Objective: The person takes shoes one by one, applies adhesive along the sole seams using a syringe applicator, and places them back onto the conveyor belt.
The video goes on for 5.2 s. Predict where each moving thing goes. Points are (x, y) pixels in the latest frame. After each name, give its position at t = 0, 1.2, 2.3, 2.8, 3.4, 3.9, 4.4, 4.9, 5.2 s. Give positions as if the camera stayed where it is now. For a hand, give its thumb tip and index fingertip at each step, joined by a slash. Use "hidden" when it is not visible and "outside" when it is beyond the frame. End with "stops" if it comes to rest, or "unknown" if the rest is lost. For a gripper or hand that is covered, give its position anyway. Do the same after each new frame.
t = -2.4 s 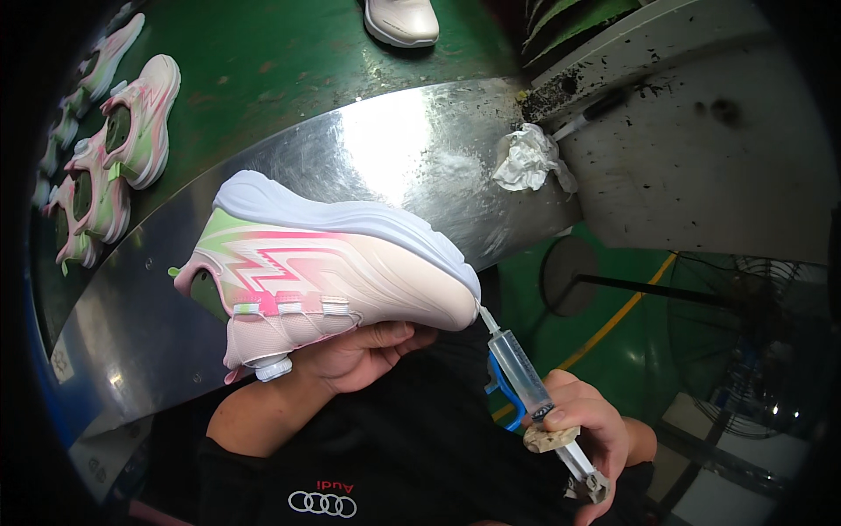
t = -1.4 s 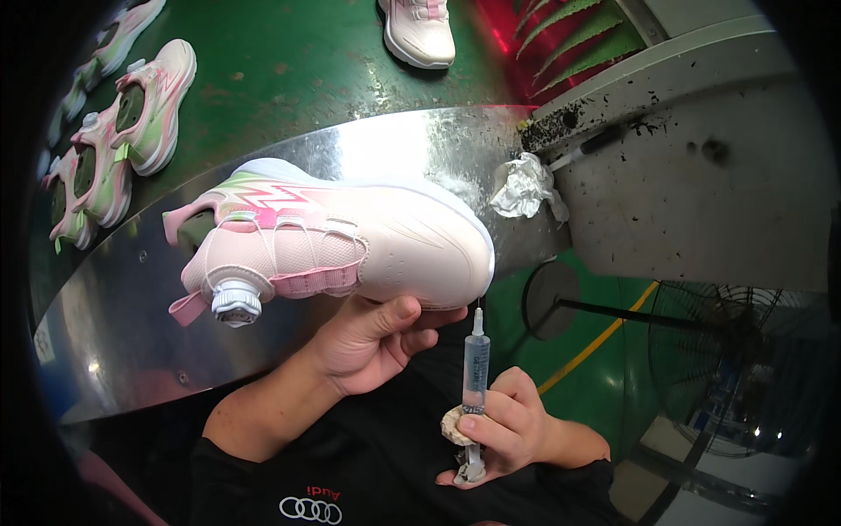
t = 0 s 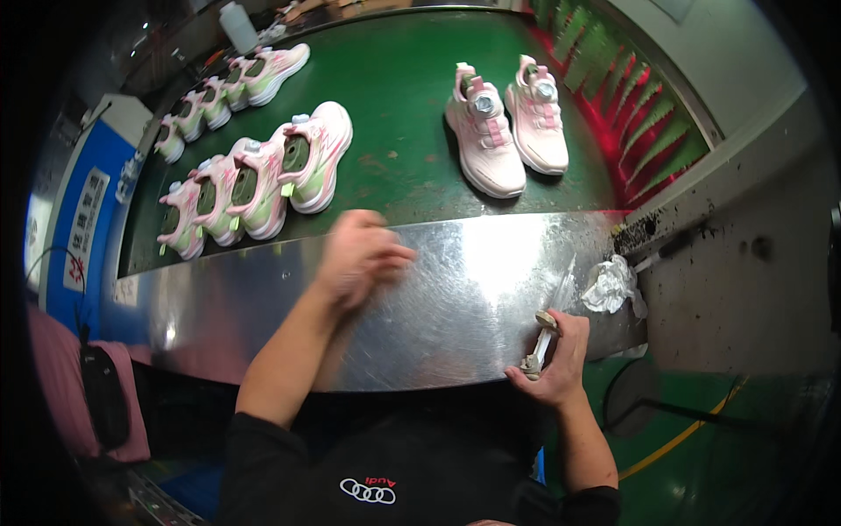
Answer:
clear syringe applicator: (545, 339) (552, 342) (479, 348) (467, 342) (463, 353) (478, 359) (479, 385) (480, 407) (483, 419)
pink and green sneaker: (315, 156) (348, 283) (326, 336) (323, 332) (314, 316) (331, 292) (345, 291) (360, 299) (365, 300)
left hand: (387, 232)/(380, 222) (300, 234)/(305, 220) (362, 336)/(365, 259) (365, 353)/(366, 268) (346, 331)/(352, 254) (328, 300)/(346, 234) (317, 273)/(353, 238) (306, 256)/(349, 233) (305, 248)/(349, 231)
right hand: (505, 366)/(550, 313) (511, 401)/(554, 330) (676, 433)/(486, 337) (661, 424)/(477, 329) (619, 463)/(484, 350) (600, 475)/(489, 361) unknown

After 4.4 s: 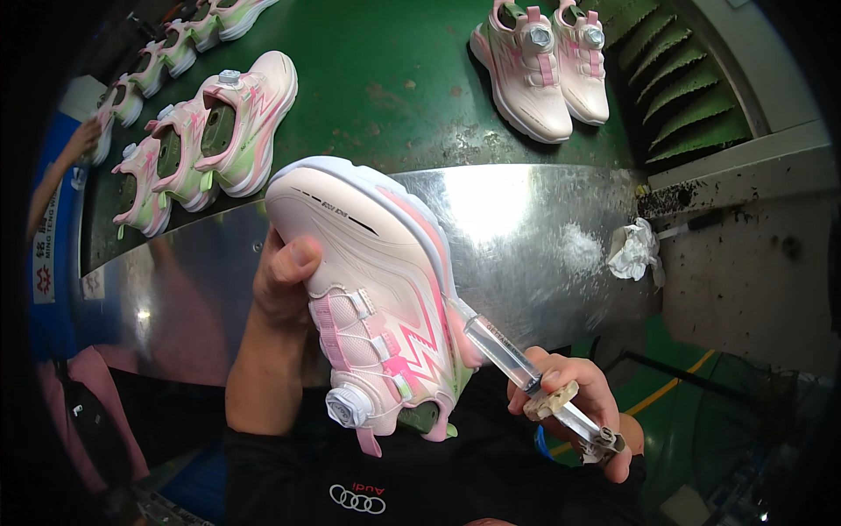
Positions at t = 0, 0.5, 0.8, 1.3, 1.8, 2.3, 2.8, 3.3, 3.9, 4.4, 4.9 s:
clear syringe applicator: (529, 383) (523, 403) (523, 413) (526, 415) (522, 413) (502, 394) (485, 398) (492, 406) (535, 463) (596, 470) (584, 457)
pink and green sneaker: (372, 296) (372, 291) (370, 286) (367, 288) (360, 290) (318, 307) (344, 341) (387, 349) (408, 339) (448, 326) (463, 308)
left hand: (306, 247)/(351, 189) (287, 221)/(343, 182) (284, 209)/(343, 179) (289, 193)/(342, 173) (290, 187)/(340, 172) (225, 259)/(247, 244) (239, 362)/(264, 346) (329, 445)/(328, 378) (397, 441)/(415, 377) (495, 400)/(515, 346) (518, 373)/(532, 315)

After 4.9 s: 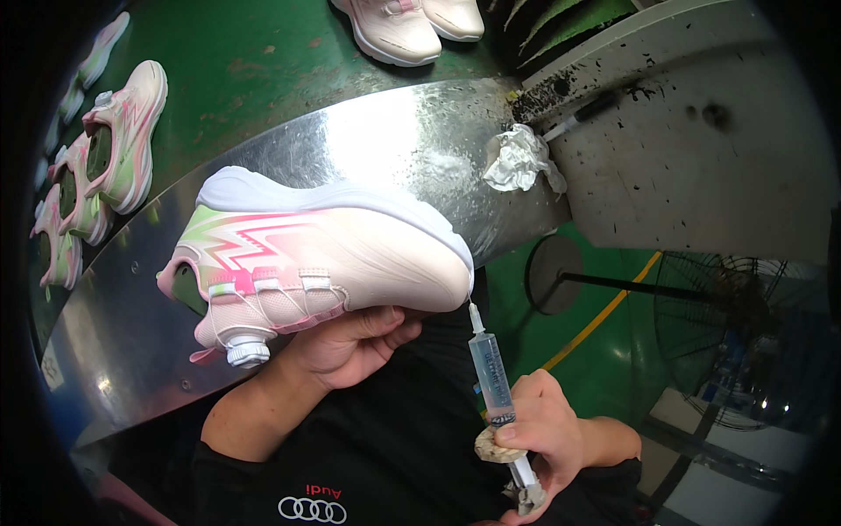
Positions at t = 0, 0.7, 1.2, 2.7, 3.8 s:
clear syringe applicator: (499, 401) (465, 381) (496, 257) (442, 216) (424, 260)
pink and green sneaker: (319, 259) (318, 230) (284, 274) (324, 21) (324, 21)
pink and green sneaker: (126, 135) (126, 135) (126, 135) (173, 229) (181, 279)
left hand: (389, 315)/(398, 248) (378, 292)/(417, 254) (314, 379)/(342, 316) (187, 326)/(122, 263) (166, 261)/(165, 175)
right hand: (502, 521)/(494, 437) (434, 473)/(446, 416) (448, 346)/(493, 266) (405, 298)/(441, 205) (656, 388)/(439, 232)

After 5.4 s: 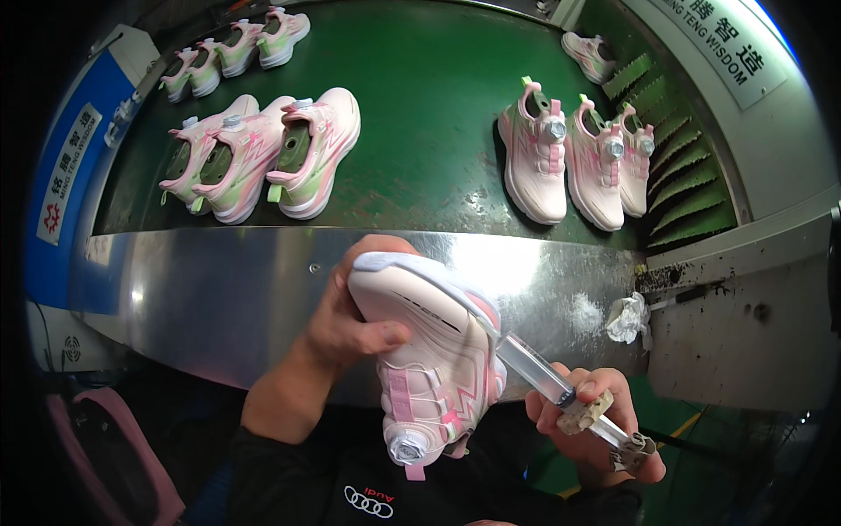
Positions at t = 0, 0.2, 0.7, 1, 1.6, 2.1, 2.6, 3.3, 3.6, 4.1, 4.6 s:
clear syringe applicator: (559, 389) (552, 387) (535, 393) (532, 414) (532, 438) (527, 438) (513, 422) (500, 428) (505, 436) (546, 482) (592, 487)
pink and green sneaker: (431, 352) (426, 342) (414, 325) (411, 325) (401, 328) (393, 329) (365, 337) (395, 377) (423, 371) (452, 379) (493, 375)
left hand: (401, 341)/(411, 256) (389, 320)/(402, 243) (364, 270)/(396, 236) (354, 258)/(392, 230) (335, 236)/(374, 221) (340, 232)/(384, 219) (287, 280)/(302, 273) (300, 423)/(319, 389) (362, 466)/(361, 401) (417, 466)/(445, 418) (510, 434)/(526, 385)
right hand: (666, 474)/(581, 388) (653, 475)/(570, 387) (624, 479)/(547, 395) (614, 495)/(541, 416) (606, 505)/(542, 440) (595, 503)/(536, 443) (556, 498)/(520, 424) (526, 515)/(507, 432) outside/(510, 440) outside/(552, 485) outside/(598, 498)

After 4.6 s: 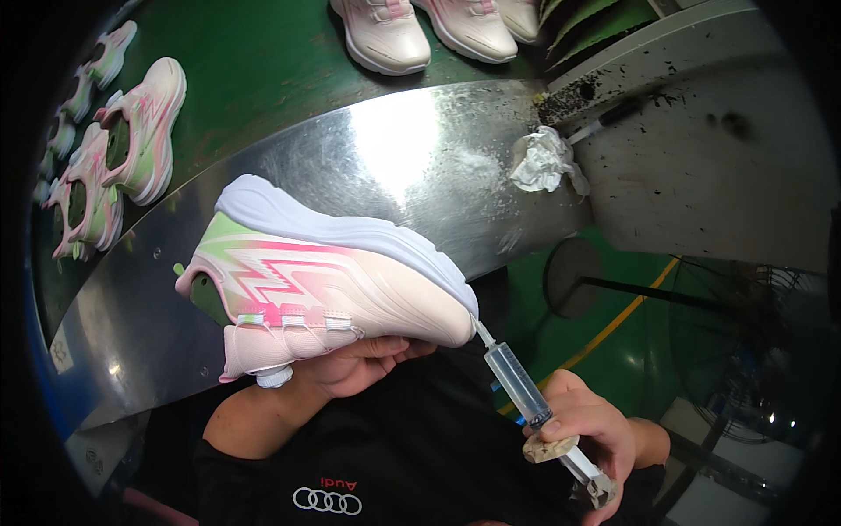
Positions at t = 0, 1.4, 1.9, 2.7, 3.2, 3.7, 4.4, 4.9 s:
clear syringe applicator: (534, 408) (488, 375) (464, 269) (451, 222) (460, 212) (457, 213) (487, 231) (513, 246)
pink and green sneaker: (328, 279) (345, 216) (264, 282) (359, 27) stops
pink and green sneaker: (145, 130) (145, 130) (145, 130) (145, 130) (166, 98) (231, 82) (236, 233) (220, 242)
left hand: (402, 348)/(414, 276) (401, 282)/(436, 253) (262, 356)/(307, 332) (231, 193)/(226, 182) (172, 133)/(148, 103) (204, 115)/(188, 76) (173, 218)/(166, 190) (215, 164)/(225, 118)
right hand: outside/(539, 430) (461, 466)/(470, 405) (426, 352)/(465, 283) (417, 279)/(453, 207) (418, 274)/(459, 203) (417, 277)/(455, 208) (462, 312)/(491, 211) (532, 347)/(514, 221)

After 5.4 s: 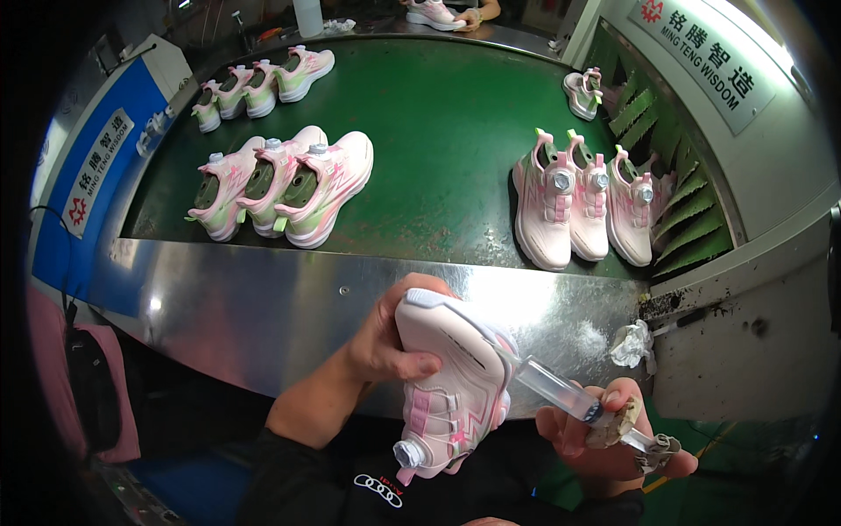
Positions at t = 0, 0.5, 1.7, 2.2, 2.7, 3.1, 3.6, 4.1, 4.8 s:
clear syringe applicator: (583, 406) (564, 406) (545, 409) (529, 436) (525, 458) (522, 459) (522, 453) (504, 437) (503, 445)
pink and green sneaker: (453, 375) (452, 389) (446, 348) (441, 343) (448, 344) (436, 347) (441, 351) (375, 365) (399, 399)
left hand: (435, 367)/(447, 292) (440, 403)/(457, 319) (405, 318)/(430, 269) (386, 285)/(419, 264) (378, 263)/(419, 261) (375, 254)/(406, 253) (373, 256)/(404, 260) (298, 345)/(305, 322) (348, 468)/(351, 415)
right hand: (696, 465)/(612, 398) (691, 459)/(586, 397) (632, 487)/(556, 406) (605, 509)/(536, 437) (597, 525)/(532, 462) (590, 524)/(529, 463) (578, 518)/(524, 456) (543, 514)/(509, 440) outside/(506, 450)

